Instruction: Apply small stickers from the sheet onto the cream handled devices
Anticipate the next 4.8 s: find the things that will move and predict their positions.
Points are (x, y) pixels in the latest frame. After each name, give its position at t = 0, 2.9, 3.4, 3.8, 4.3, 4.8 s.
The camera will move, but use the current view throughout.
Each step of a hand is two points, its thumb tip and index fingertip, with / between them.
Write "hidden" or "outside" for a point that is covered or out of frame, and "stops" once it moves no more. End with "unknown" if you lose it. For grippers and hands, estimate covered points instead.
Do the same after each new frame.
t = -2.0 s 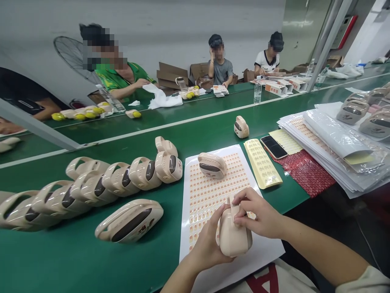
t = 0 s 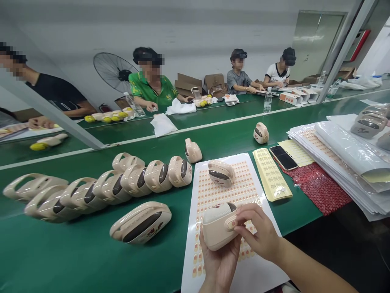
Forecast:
cream handled device: (219, 226) (29, 241) stops
cream handled device: (261, 133) hidden (181, 242) (123, 247) (58, 253) (61, 255)
cream handled device: (193, 151) (193, 151) (193, 151) (214, 144) (204, 124) outside
left hand: (209, 226)/(222, 214) (53, 236)/outside (168, 265)/(168, 231) unknown

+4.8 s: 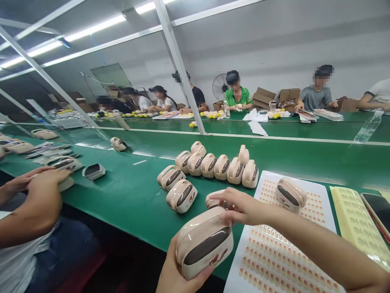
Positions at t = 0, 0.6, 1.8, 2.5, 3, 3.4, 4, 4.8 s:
cream handled device: (205, 243) (196, 216) stops
cream handled device: (244, 154) (244, 154) (283, 142) outside (263, 254) (265, 255) (289, 266) (284, 264)
left hand: (210, 261)/(190, 230) (206, 223)/(184, 221) (250, 284)/(256, 264) outside/(276, 261) (248, 259)/(261, 239) (247, 254)/(267, 239) (262, 258)/(296, 253) (264, 259)/(288, 247)
right hand: (219, 217)/(208, 197) (235, 195)/(229, 196) (291, 143)/(290, 142) outside outside outside (317, 279)/(321, 289) (318, 272)/(323, 263)

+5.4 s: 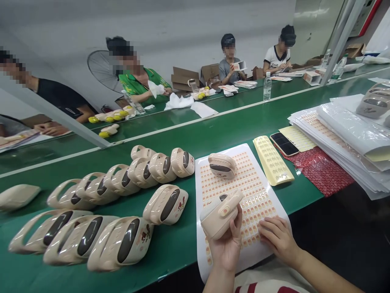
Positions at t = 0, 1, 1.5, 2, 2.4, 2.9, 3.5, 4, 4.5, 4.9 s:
cream handled device: (221, 215) (242, 224) (241, 224) (230, 223) (226, 217) (227, 216) (228, 221) (237, 214) (239, 208) (241, 207)
left hand: (208, 218)/(228, 200) (243, 238)/(238, 208) (243, 238)/(236, 208) (213, 238)/(220, 204) (206, 212)/(231, 203) (208, 210)/(228, 205) (214, 226)/(218, 209) (247, 230)/(222, 197) unknown
right hand: (263, 235)/(258, 231) (246, 219)/(247, 219) (244, 216)/(246, 218) (255, 195)/(253, 185) (245, 216)/(239, 214) (244, 213)/(244, 224) (283, 173)/(287, 177) (279, 176)/(281, 180) (243, 207)/(246, 210) (245, 203)/(247, 208)

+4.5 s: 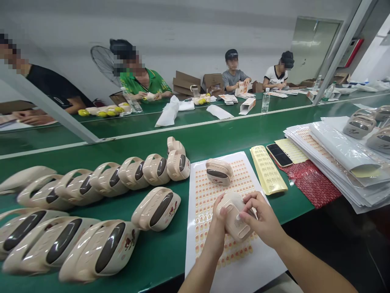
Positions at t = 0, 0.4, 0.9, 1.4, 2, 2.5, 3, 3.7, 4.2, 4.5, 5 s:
cream handled device: (235, 216) (236, 215) (236, 211) (230, 212) (241, 213) (237, 210) (241, 209) (237, 204) (235, 201) (219, 233) hidden
right hand: (239, 215)/(242, 218) (241, 211)/(243, 216) (268, 199)/(266, 200) (272, 182)/(275, 185) (244, 243)/(249, 192) (252, 206)/(245, 185) (268, 212)/(252, 192) (252, 200)/(249, 178) (252, 198)/(247, 184) (234, 232)/(225, 199) (216, 224)/(211, 212)

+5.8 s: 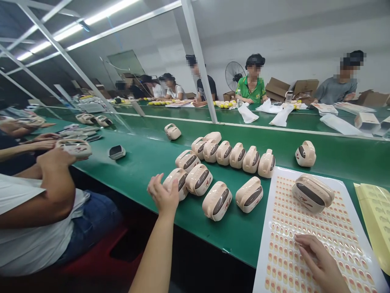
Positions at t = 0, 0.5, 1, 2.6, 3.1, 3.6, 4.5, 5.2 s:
cream handled device: (199, 179) (206, 182) (209, 181) stops
cream handled device: (177, 184) (177, 184) (182, 184) (205, 165) stops
cream handled device: (305, 154) (305, 154) (305, 154) (305, 154) (361, 154) (301, 240) (338, 251) (350, 251)
left hand: (178, 177)/(169, 172) (204, 172)/(202, 168) (177, 170)/(176, 174) unknown
right hand: (300, 248)/(294, 242) (300, 247)/(294, 242) (300, 248)/(295, 243) (341, 162)/(341, 161) (350, 152)/(358, 158) (384, 256)/(368, 239) outside (359, 250)/(357, 255)

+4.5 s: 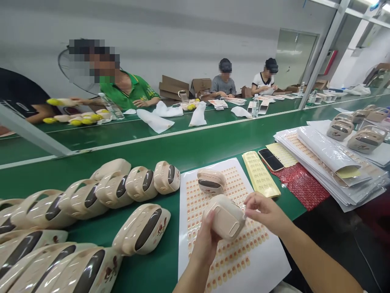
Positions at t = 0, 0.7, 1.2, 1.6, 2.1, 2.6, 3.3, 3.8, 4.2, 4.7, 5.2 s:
cream handled device: (224, 217) (224, 214) (213, 221) (200, 226) (207, 224) (214, 222) (227, 223) (227, 223) (225, 224) (215, 230) (214, 230)
left hand: (213, 207)/(220, 202) (217, 204)/(217, 199) (195, 219)/(204, 204) (180, 245)/(185, 213) unknown
right hand: (245, 210)/(249, 213) (232, 207)/(231, 212) (272, 176)/(273, 182) (269, 193)/(267, 187) (244, 264)/(241, 262) (260, 222)/(260, 226) (239, 218)/(239, 226) (237, 217)/(240, 225) (236, 218)/(242, 205) (248, 270)/(239, 256) (246, 257)/(248, 259)

